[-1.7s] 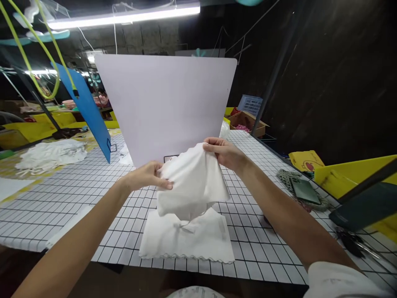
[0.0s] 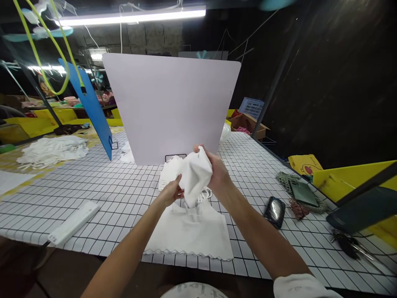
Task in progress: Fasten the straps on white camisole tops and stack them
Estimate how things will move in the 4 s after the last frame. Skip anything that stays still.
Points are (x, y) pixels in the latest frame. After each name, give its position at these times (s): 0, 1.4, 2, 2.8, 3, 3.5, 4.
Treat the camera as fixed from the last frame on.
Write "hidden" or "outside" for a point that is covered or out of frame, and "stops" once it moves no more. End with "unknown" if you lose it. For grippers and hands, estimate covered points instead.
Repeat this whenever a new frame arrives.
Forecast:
white camisole top: (195, 175) (187, 183) (187, 170) (179, 169) (173, 167) (179, 162) (189, 179)

